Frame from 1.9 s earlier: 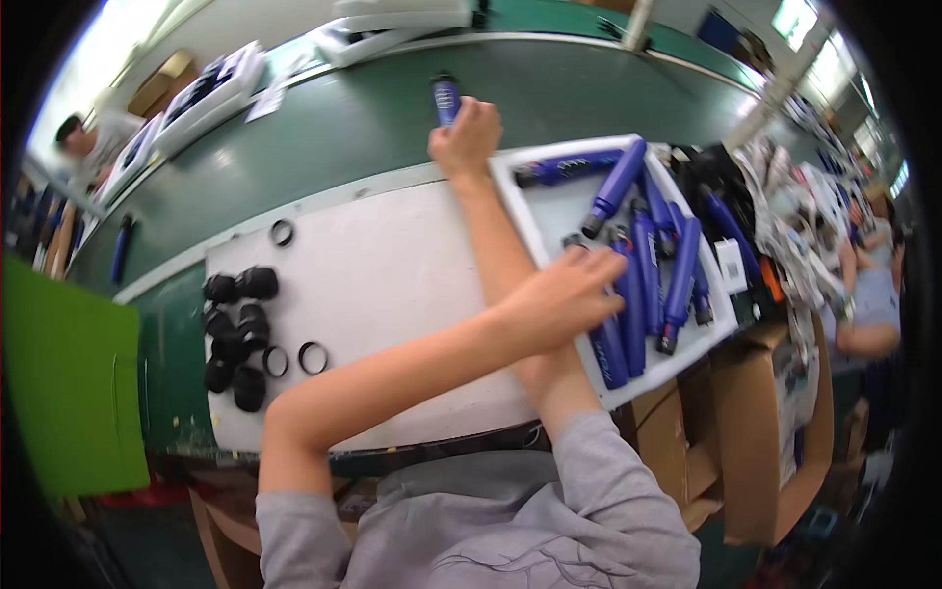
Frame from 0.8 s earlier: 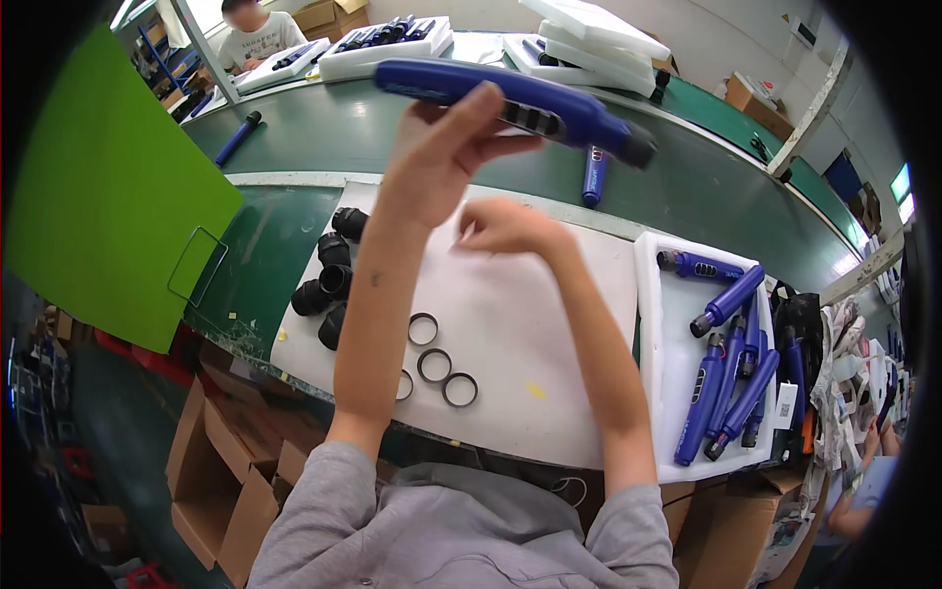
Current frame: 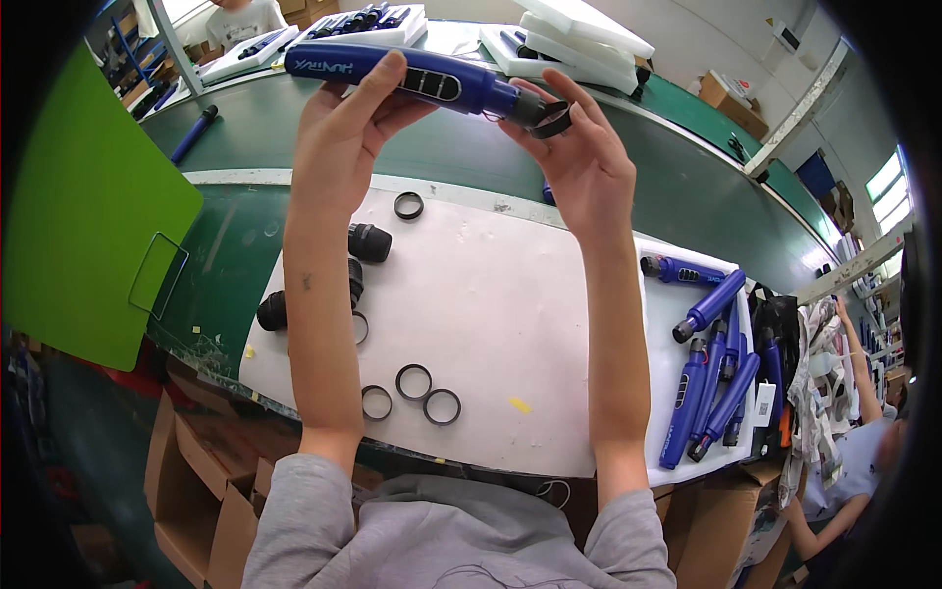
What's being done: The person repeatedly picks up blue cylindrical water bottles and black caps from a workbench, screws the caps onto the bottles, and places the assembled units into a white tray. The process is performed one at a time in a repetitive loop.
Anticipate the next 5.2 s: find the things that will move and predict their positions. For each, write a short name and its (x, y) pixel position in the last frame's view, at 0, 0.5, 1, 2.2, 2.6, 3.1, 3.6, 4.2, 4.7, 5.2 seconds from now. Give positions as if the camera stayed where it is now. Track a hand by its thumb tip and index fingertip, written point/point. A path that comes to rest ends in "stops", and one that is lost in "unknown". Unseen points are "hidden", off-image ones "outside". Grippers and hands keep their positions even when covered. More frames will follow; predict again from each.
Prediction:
blue microphone body: (412, 80) (500, 104) (494, 194) (528, 180) (557, 230) (540, 214) (540, 210) (547, 196) (547, 189) (549, 188)
black plastic ring: (552, 121) (613, 113) (530, 130) hidden hidden hidden hidden hidden hidden hidden
black mesh microphone cap: (369, 243) (369, 243) (369, 243) (603, 130) (666, 139) (615, 148) (615, 146) (610, 147) (603, 146) (598, 148)
left hand: (393, 56)/(404, 51) (437, 61)/(492, 60) (511, 240)/(533, 186) (514, 81)/(584, 130) (611, 184)/(609, 189) (621, 208)/(587, 197) (623, 207)/(585, 191) (619, 211)/(575, 189) (604, 204)/(572, 175) (600, 202)/(565, 168)
right hand: (580, 104)/(543, 72) (604, 98)/(613, 57) (562, 100)/(550, 33) (633, 106)/(600, 100) (725, 111)/(658, 100) (621, 113)/(604, 135) (637, 130)/(611, 98) (634, 155)/(617, 93) (624, 156)/(615, 99) (622, 142)/(617, 104)

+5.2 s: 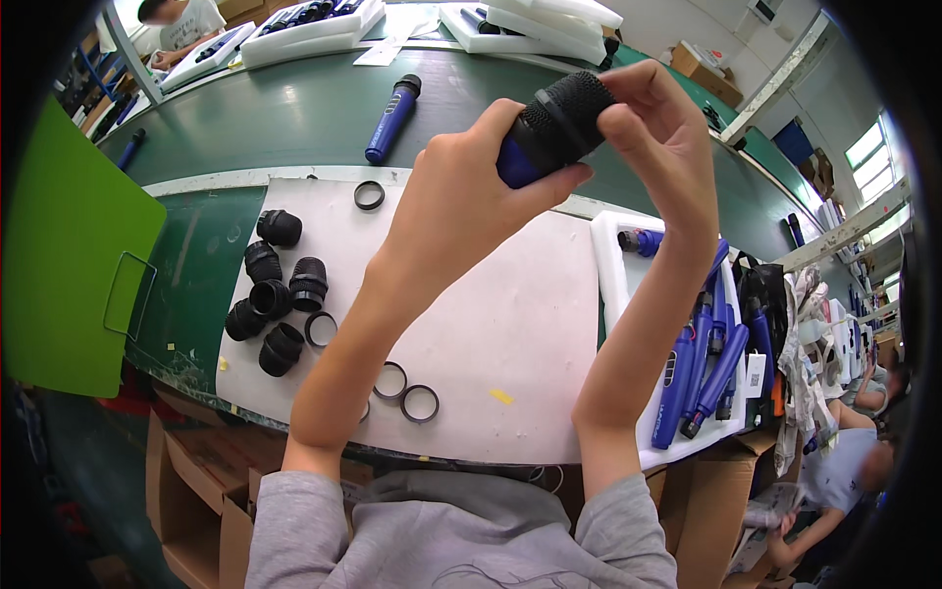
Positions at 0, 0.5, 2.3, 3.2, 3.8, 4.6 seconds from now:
blue microphone body: (515, 166) (516, 168) (554, 196) (533, 173) (546, 239) (541, 178)
black mesh microphone cap: (567, 119) (570, 120) (612, 157) (567, 129) (616, 170) (581, 140)
left hand: (573, 178)/(532, 144) (578, 183)/(532, 154) (596, 224)/(576, 210) (558, 182)/(535, 171) (598, 258)/(575, 260) (581, 209)/(554, 200)
right hand: (594, 112)/(587, 72) (606, 132)/(586, 64) (606, 65)/(588, 20) (551, 57)/(556, 33) (622, 94)/(554, 10) (574, 61)/(562, 23)

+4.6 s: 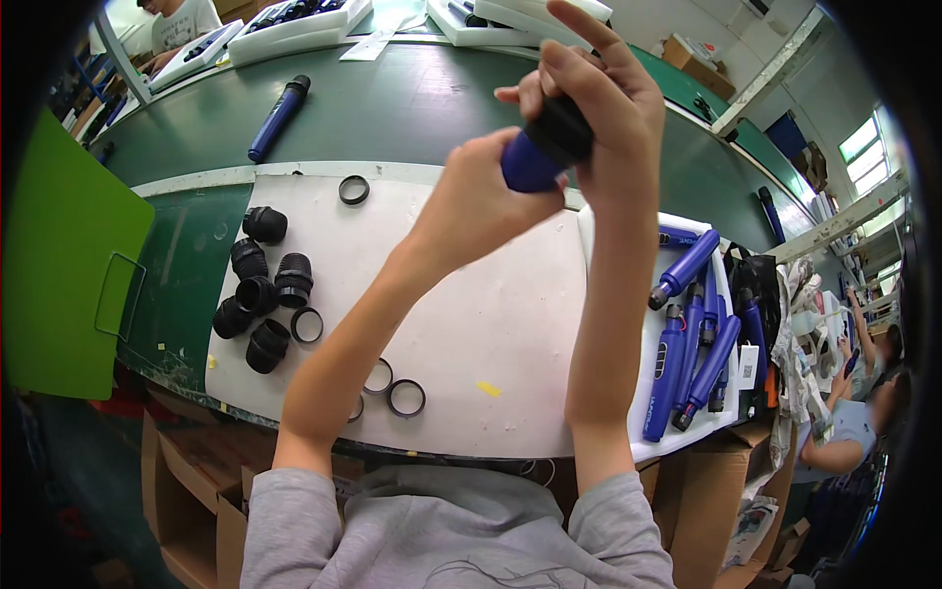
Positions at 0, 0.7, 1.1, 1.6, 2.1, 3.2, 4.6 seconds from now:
blue microphone body: (524, 166) (501, 159) (519, 247) (510, 210) (520, 204) (502, 192) (483, 198)
black mesh microphone cap: (564, 127) (533, 103) (572, 152) (573, 137) (576, 144) (540, 132) (498, 81)
left hand: (565, 198)/(538, 189) (549, 179)/(527, 174) (559, 257)/(553, 255) (571, 227)/(552, 220) (568, 217)/(543, 223) (556, 206)/(537, 203) (534, 162)/(522, 164)
right hand: (554, 46)/(543, 10) (500, 62)/(515, 29) (540, 127)/(484, 41) (564, 64)/(519, 17) (559, 76)/(517, 27) (515, 77)/(485, 35) (478, 117)/(495, 51)

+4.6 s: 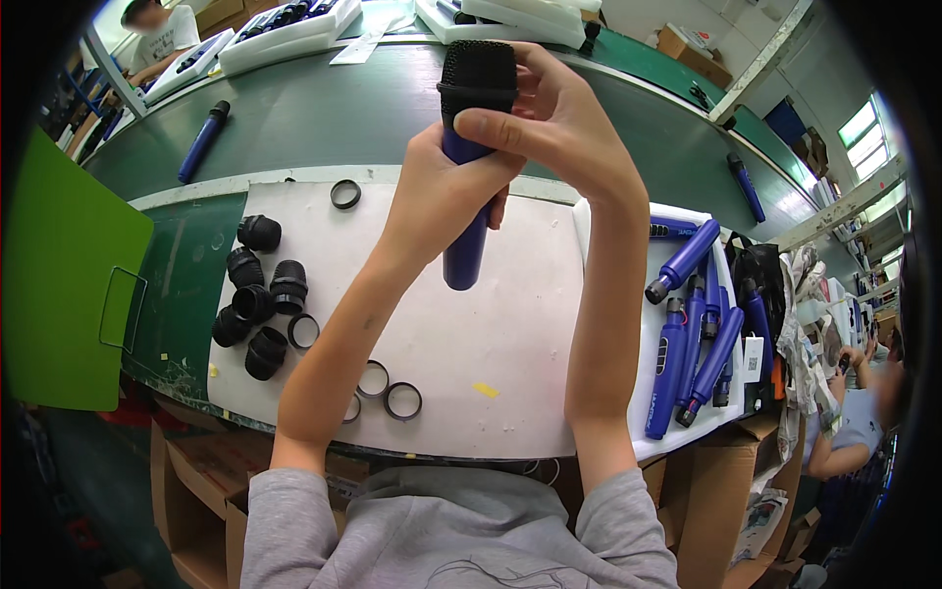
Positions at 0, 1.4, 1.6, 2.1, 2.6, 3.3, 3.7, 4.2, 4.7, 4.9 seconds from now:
blue microphone body: (468, 199) (475, 108) (514, 128) (521, 128) (413, 138) stops
black mesh microphone cap: (478, 80) (456, 66) (503, 98) (511, 97) (480, 93) stops
blue microphone body: (667, 228) (667, 228) (667, 228) (667, 228) (667, 228) (658, 230) (648, 220) (643, 217) (604, 126) (344, 110)
left hand: (519, 160)/(508, 162) (457, 121)/(454, 123) (474, 136)/(466, 140) (489, 161)/(478, 167) (545, 286)/(544, 284) (287, 250)/(433, 235) (396, 183)/(459, 201) (453, 177)/(493, 204) (464, 170)/(438, 84) (467, 109)/(450, 74)
right hand: (456, 117)/(474, 49) (474, 131)/(500, 120) (510, 144)/(534, 131) (524, 138)/(544, 131) (555, 85)/(563, 76) (642, 186)/(644, 191) (652, 183)/(648, 186) (627, 175)/(629, 181) (666, 92)/(639, 64) outside

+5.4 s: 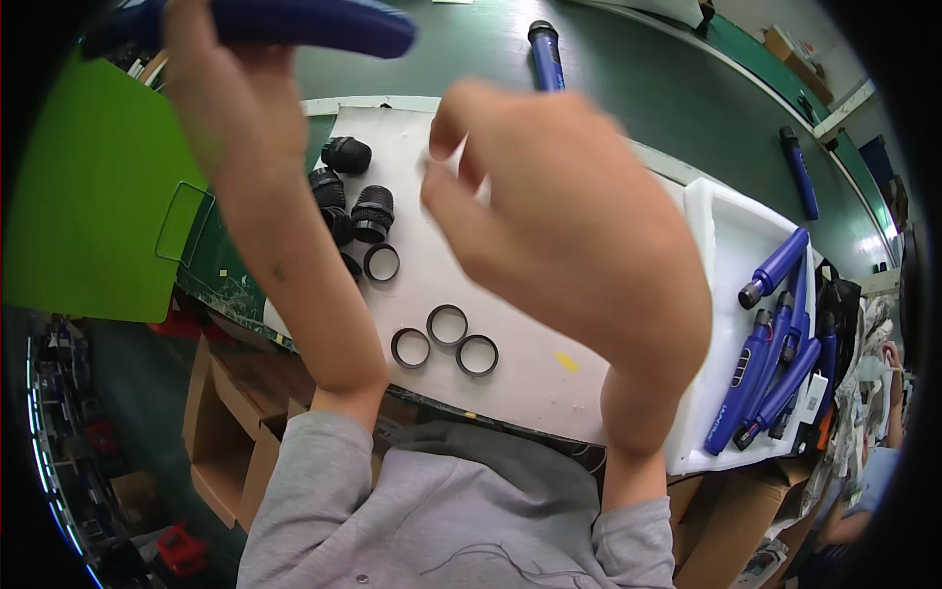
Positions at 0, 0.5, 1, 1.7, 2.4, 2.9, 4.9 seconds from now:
blue microphone body: (265, 22) (247, 40) (294, 28) (336, 58) (310, 65) (365, 87) hidden
black plastic ring: (411, 348) (432, 258) (450, 188) (468, 176) stops
right hand: (457, 188)/(480, 160) (423, 325)/(427, 300) (462, 178)/(459, 168) (462, 351)/(446, 326) (461, 312)/(460, 298) (474, 180)/(448, 171) (394, 219)/(405, 181)

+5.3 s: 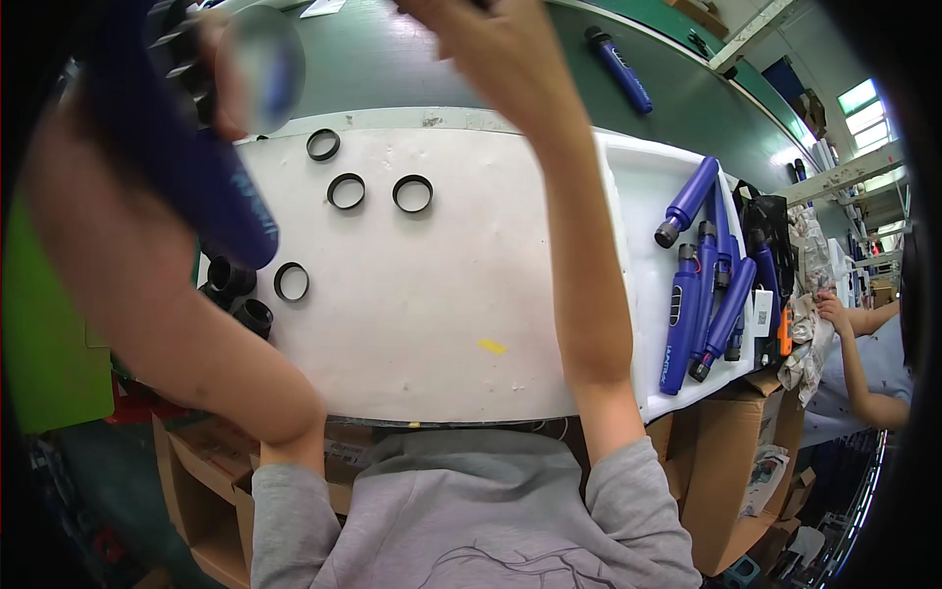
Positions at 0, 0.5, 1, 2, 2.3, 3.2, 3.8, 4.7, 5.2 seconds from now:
blue microphone body: (177, 125) (537, 82) (565, 112) (593, 141) (596, 146) (506, 92) (487, 96) (501, 113) (508, 118)
black mesh microphone cap: (370, 164) (608, 61) (640, 42) (645, 98) (653, 100) (571, 85) (591, 54) (591, 70) (580, 70)
right hand: outside outside/(601, 28) outside/(626, 12) (625, 71)/(626, 83) (644, 81)/(639, 87) (591, 91)/(596, 12) (557, 68)/(591, 20) (607, 68)/(597, 50) (603, 64)/(597, 52)

